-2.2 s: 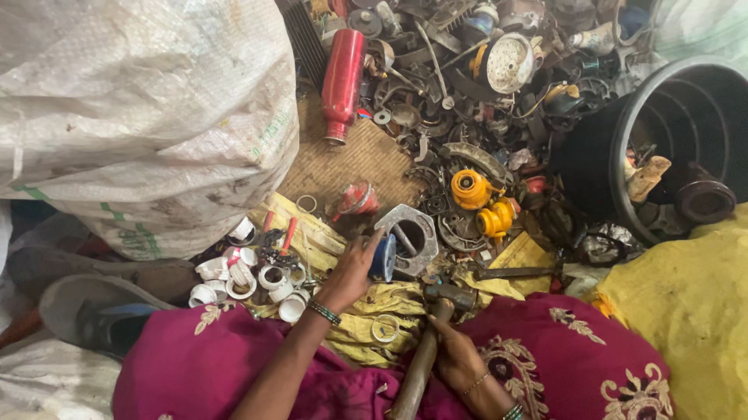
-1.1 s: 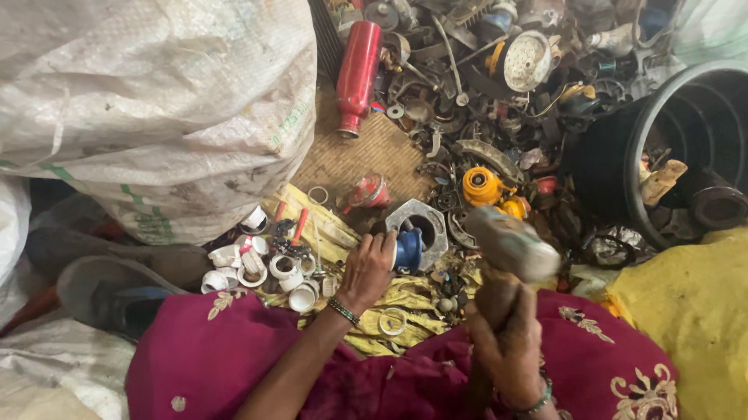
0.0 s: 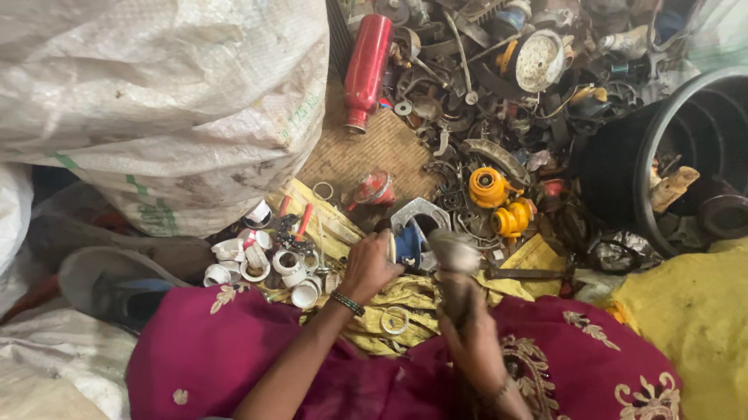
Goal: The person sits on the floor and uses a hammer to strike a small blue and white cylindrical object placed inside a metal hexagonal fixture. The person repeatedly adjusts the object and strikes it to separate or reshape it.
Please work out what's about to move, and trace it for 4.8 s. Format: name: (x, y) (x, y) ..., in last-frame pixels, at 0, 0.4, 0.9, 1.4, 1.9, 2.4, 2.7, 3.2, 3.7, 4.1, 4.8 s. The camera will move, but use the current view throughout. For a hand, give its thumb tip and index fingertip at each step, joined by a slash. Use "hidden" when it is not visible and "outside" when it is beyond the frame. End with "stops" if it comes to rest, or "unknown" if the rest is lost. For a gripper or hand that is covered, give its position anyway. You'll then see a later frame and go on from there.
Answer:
hammer with wooden handle: (457, 292) (482, 297) (486, 306) (495, 310) (456, 305) (456, 322) (455, 323) (467, 301) (456, 286) (439, 291) (465, 325)
blue and white cylindrical part: (404, 245) (406, 245) (405, 244) (404, 243) (397, 247) (397, 244) (405, 230) (387, 253) (390, 250) (386, 248) (375, 295)
left hand: (400, 269)/(387, 247) (400, 267)/(386, 244) (401, 269)/(387, 242) (399, 267)/(384, 237) (395, 272)/(385, 224) (388, 261)/(384, 232) (395, 248)/(386, 210) (361, 263)/(372, 224) (366, 257)/(378, 227) (376, 257)/(376, 230) (360, 295)/(381, 276)
right hand: (440, 311)/(460, 282) (458, 315)/(487, 288) (461, 318)/(488, 303) (470, 324)/(505, 293) (448, 319)/(451, 309) (448, 316)/(444, 316) (447, 312)/(444, 310) (448, 318)/(476, 285) (439, 303)/(465, 273) (430, 302)/(438, 275) (446, 273)/(435, 239)

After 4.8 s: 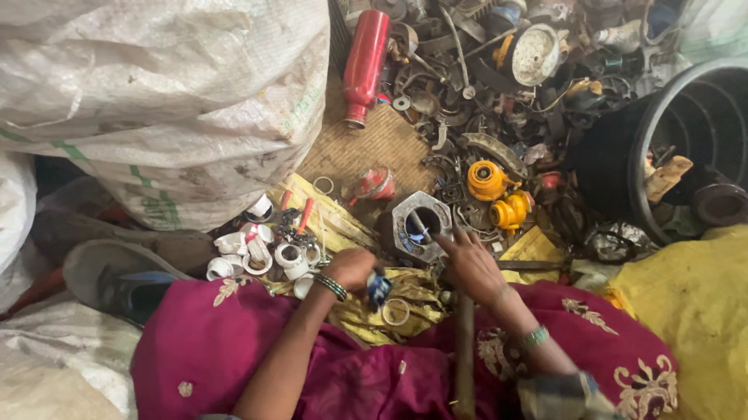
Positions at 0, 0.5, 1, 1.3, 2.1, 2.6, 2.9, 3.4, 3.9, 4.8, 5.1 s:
broken blue plastic fragments: (417, 238) (417, 238) (425, 218) (449, 205) (380, 243) (379, 237) stops
left hand: (361, 290)/(381, 272) (390, 247)/(390, 231) (407, 255)/(406, 248) (397, 258)/(402, 253) (381, 231)/(385, 239) (381, 225)/(387, 232) stops
right hand: (446, 266)/(434, 233) (430, 243)/(412, 236) (431, 233)/(423, 219) (463, 204)/(448, 198) (439, 219)/(436, 211) (424, 243)/(414, 236) (421, 233)/(419, 230) (417, 231)/(416, 230) (422, 225)/(422, 225) (417, 234)/(411, 234) (427, 220)/(427, 211)

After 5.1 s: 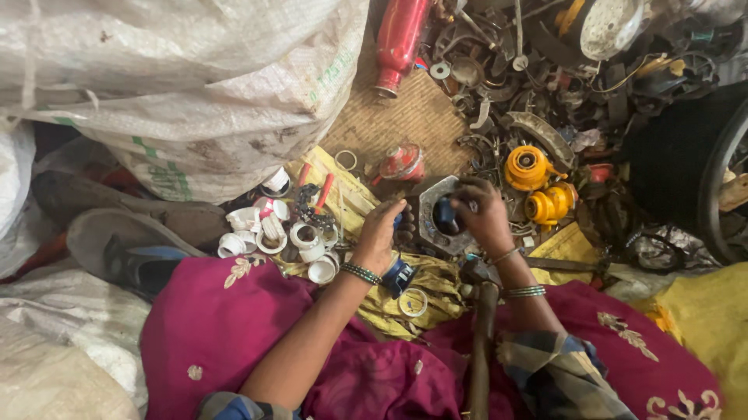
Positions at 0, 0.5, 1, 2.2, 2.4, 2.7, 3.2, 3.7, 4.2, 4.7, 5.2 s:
blue and white cylindrical part: (396, 276) (396, 276) (396, 276) (396, 276) (396, 276) (399, 276) (416, 263) (422, 264) (409, 257) (406, 253) (402, 269)
broken blue plastic fragments: (400, 220) (401, 235) (301, 209) hidden hidden hidden hidden hidden hidden hidden hidden
left hand: (402, 202)/(407, 208) (405, 206)/(410, 212) (294, 172)/(300, 191) (332, 263)/(339, 237) (380, 255)/(406, 233) (376, 267)/(395, 247) (390, 249)/(411, 223) (401, 256)/(415, 224) (411, 245)/(387, 210) (402, 238)/(383, 210) (400, 239)/(383, 219)
right hand: (453, 204)/(454, 194) (480, 192)/(476, 180) (482, 246)/(494, 243) (471, 257)/(476, 234) (471, 258)/(477, 233) (433, 252)/(438, 238) (422, 238)/(408, 234) (431, 237)/(413, 232) (424, 240)/(421, 240) (429, 241)/(420, 236) (418, 244)/(421, 248)

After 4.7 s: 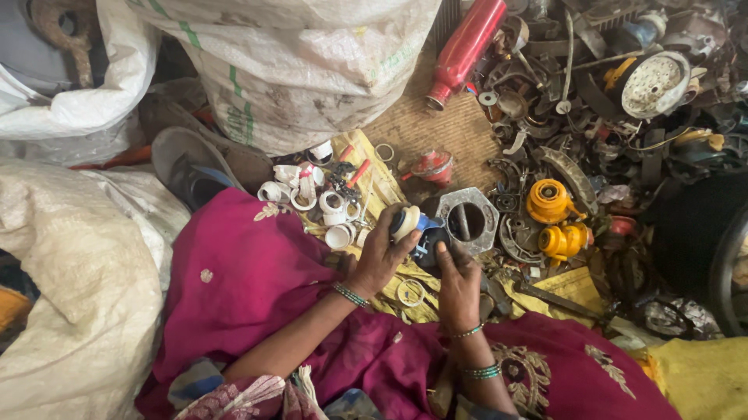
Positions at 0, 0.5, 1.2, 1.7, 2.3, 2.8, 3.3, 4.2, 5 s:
blue and white cylindrical part: (414, 228) (407, 240) (406, 249) (398, 244) (398, 246) (399, 244) (398, 243) (400, 241) (387, 240)
left hand: (415, 233)/(405, 206) (413, 233)/(403, 215) (401, 225)/(406, 239) (393, 223)/(394, 231) (391, 224)/(401, 232) (389, 219)/(395, 226) (387, 214)/(396, 226) (402, 230)/(401, 220) (382, 211)/(391, 214)
right hand: (440, 247)/(432, 242) (429, 248)/(430, 253) (423, 248)/(427, 256) (414, 258)/(418, 256) (421, 248)/(428, 233) (409, 250)/(411, 236) (417, 250)/(420, 237) (409, 260)/(417, 242) (408, 256)/(406, 245)

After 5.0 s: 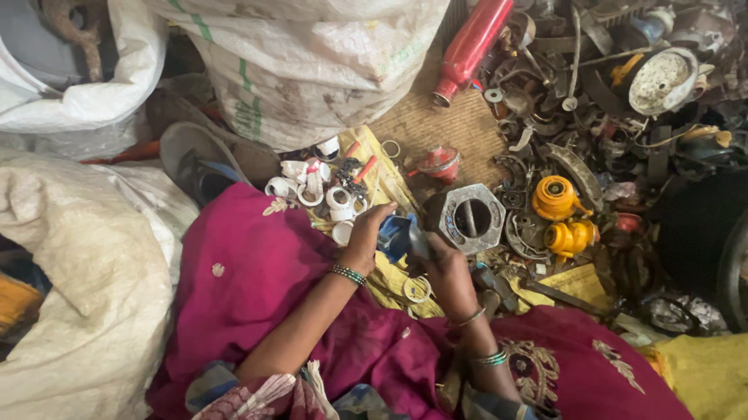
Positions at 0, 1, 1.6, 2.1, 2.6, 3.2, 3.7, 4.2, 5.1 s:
blue and white cylindrical part: (394, 236) (395, 246) (379, 239) (400, 239) (412, 253) (410, 253) (394, 247) (401, 261) hidden
dark round metal disc: (418, 241) (409, 271) (392, 271) (404, 271) (414, 279) (409, 279) (404, 278) (409, 299) hidden
left hand: (388, 207)/(396, 211) (404, 214)/(406, 223) (378, 203)/(383, 204) (414, 230)/(411, 225) (424, 251)/(422, 236) (424, 233)/(412, 234) (412, 216)/(407, 228) (425, 242)/(424, 244) (283, 419)/(318, 366)
right hand: (413, 253)/(411, 241) (412, 251)/(417, 255) (402, 266)/(409, 270) (412, 274)/(419, 251) (415, 269)/(413, 251) (428, 258)/(428, 254) (406, 260)/(412, 264) (415, 283)/(413, 297) (477, 406)/(482, 399)

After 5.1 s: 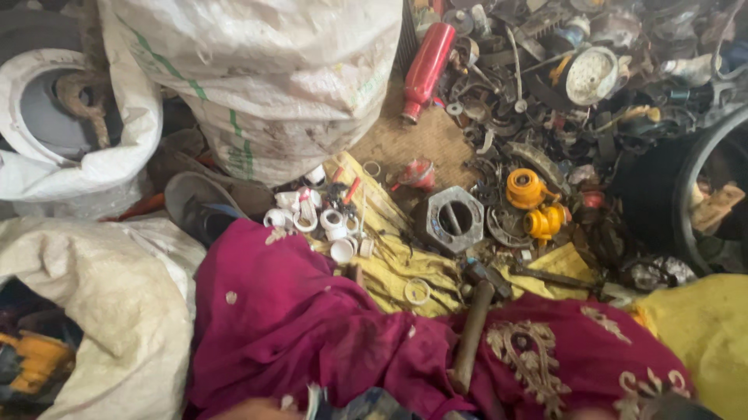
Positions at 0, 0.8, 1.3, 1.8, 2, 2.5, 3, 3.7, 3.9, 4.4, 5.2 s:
hammer with wooden handle: (479, 308) (479, 308) (479, 308) (479, 306) (480, 307) (478, 311) (506, 233) (511, 227) (463, 230) (484, 225) (467, 240)
blue and white cylindrical part: hidden (382, 233) (448, 246) (419, 208) (431, 215) (428, 214) (433, 215) (436, 215) (436, 216) (438, 217) (443, 221)
left hand: outside/(337, 378) (365, 227)/(364, 208) (430, 255)/(430, 235) (416, 221)/(413, 219) (424, 229)/(421, 224) (420, 227)/(417, 224) (425, 229)/(420, 225) (428, 231)/(421, 231) (427, 230)/(422, 230) (427, 233)/(420, 231) (432, 238)/(430, 234)
right hand: (490, 384)/(493, 378) (431, 262)/(434, 220) (469, 253)/(455, 248) (489, 301)/(502, 295) (488, 307)/(483, 301) (474, 306)/(466, 307) (483, 285)/(507, 263) (486, 266)/(525, 245) (453, 269)/(473, 246) (465, 261)/(487, 233) (455, 274)/(481, 253)

